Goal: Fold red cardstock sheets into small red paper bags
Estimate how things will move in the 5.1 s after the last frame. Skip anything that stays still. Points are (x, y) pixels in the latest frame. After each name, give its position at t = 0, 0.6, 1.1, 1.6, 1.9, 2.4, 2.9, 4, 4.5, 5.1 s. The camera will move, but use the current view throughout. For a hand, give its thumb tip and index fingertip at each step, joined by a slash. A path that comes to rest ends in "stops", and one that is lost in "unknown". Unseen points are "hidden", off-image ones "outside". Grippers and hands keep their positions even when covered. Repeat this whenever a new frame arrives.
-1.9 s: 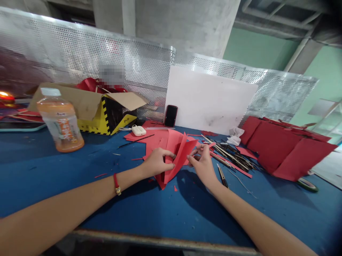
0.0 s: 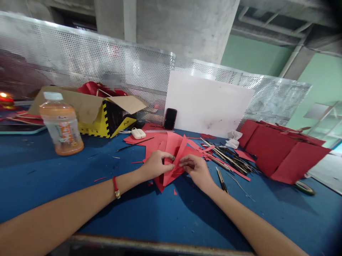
stack of red cardstock sheets: (173, 158) (172, 157) (173, 158) (175, 160) (174, 160) (176, 158) (178, 155) (177, 153) (177, 155) (171, 148)
left hand: (173, 165)/(175, 161) (175, 164)/(177, 163) (176, 165)/(178, 166) (175, 167)/(180, 158) (174, 166)/(180, 154) (174, 164)/(179, 144) (176, 170)/(179, 141) (160, 139)/(152, 130) (168, 144)/(166, 143) (169, 144)/(165, 139)
right hand: (186, 168)/(181, 163) (177, 166)/(181, 167) (178, 164)/(182, 161) unknown

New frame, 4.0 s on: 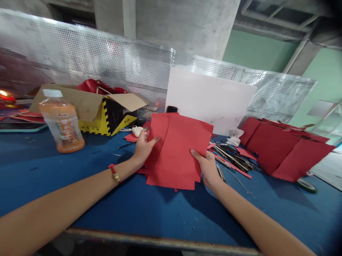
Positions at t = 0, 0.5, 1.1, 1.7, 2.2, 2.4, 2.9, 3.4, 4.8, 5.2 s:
stack of red cardstock sheets: (177, 151) (178, 152) (171, 145) (175, 143) (178, 144) (177, 144) (179, 143) (183, 142) (182, 132) (188, 136)
left hand: (160, 137)/(153, 128) (168, 141)/(167, 140) (169, 141)/(165, 137) (171, 143)/(168, 136) (174, 147)/(172, 141) (173, 144)/(171, 140) (173, 145)/(173, 143) (177, 152)/(177, 143) (176, 150)/(176, 141) (177, 153)/(179, 144)
right hand: (192, 149)/(190, 149) (190, 150)/(189, 149) (184, 155)/(182, 152) (179, 161)/(180, 154) (185, 155)/(185, 150) (183, 157)/(182, 152) (185, 155)/(184, 149) (183, 157)/(185, 148) (182, 157)/(181, 152) (184, 155)/(185, 150)

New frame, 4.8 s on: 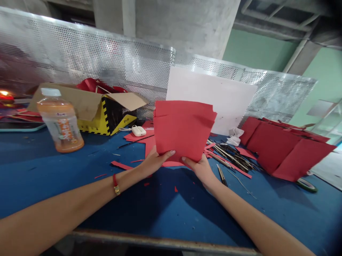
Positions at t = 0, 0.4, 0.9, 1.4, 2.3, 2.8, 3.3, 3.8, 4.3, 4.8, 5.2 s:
stack of red cardstock sheets: (182, 132) (188, 135) (182, 134) (169, 124) (175, 135) (179, 136) (175, 142) stops
left hand: (176, 150)/(176, 141) (177, 153)/(179, 144) (176, 151)/(175, 143) (174, 147)/(176, 143) (162, 137)/(159, 131) (158, 138)/(157, 133) (160, 140)/(158, 133) (160, 145)/(160, 136) stops
right hand: (182, 157)/(181, 152) (184, 155)/(185, 150) (183, 157)/(183, 151) (184, 154)/(186, 152) (197, 145)/(196, 145) (203, 143)/(200, 141) (196, 147)/(194, 145) (194, 149)/(192, 147) (193, 152)/(191, 149) stops

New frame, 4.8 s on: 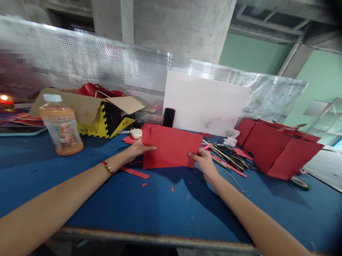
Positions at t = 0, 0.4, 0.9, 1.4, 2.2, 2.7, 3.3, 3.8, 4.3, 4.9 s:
stack of red cardstock sheets: (171, 146) (171, 146) (172, 147) (172, 148) (174, 149) (187, 140) (166, 134) (173, 141) (175, 142) (176, 142)
left hand: (159, 146)/(158, 138) (159, 146)/(158, 137) (159, 147)/(158, 140) (160, 147)/(160, 141) (160, 147)/(161, 139) (161, 139)/(160, 133) (162, 136)/(162, 132) (166, 143)/(167, 140) (170, 148)/(172, 144) (170, 151)/(172, 146)
right hand: (188, 153)/(187, 150) (189, 153)/(188, 151) (188, 152)/(186, 150) (187, 153)/(185, 150) (186, 153)/(187, 150) (197, 148)/(193, 145) (168, 171)/(167, 155) (178, 156)/(177, 149) (175, 158)/(176, 151) (177, 158)/(177, 151)

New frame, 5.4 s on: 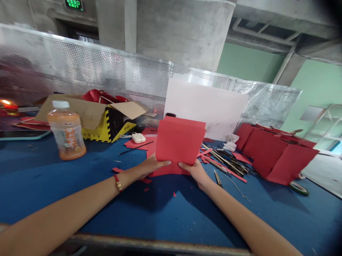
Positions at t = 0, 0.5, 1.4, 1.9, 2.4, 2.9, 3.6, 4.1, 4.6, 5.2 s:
stack of red cardstock sheets: (178, 146) (178, 146) (180, 145) (173, 142) (171, 144) (168, 154) (172, 161) stops
left hand: (174, 160)/(174, 150) (171, 156)/(171, 148) (172, 155)/(174, 152) (168, 150)/(169, 148) (167, 148)/(169, 148) (165, 150)/(165, 151) (172, 155)/(172, 154) (174, 159)/(174, 156) stops
right hand: (178, 163)/(178, 157) (180, 162)/(177, 155) (180, 159)/(179, 156) (182, 159)/(179, 158) (182, 159)/(186, 168) (177, 167)/(181, 173) (179, 166)/(177, 163) (177, 170)/(175, 164) stops

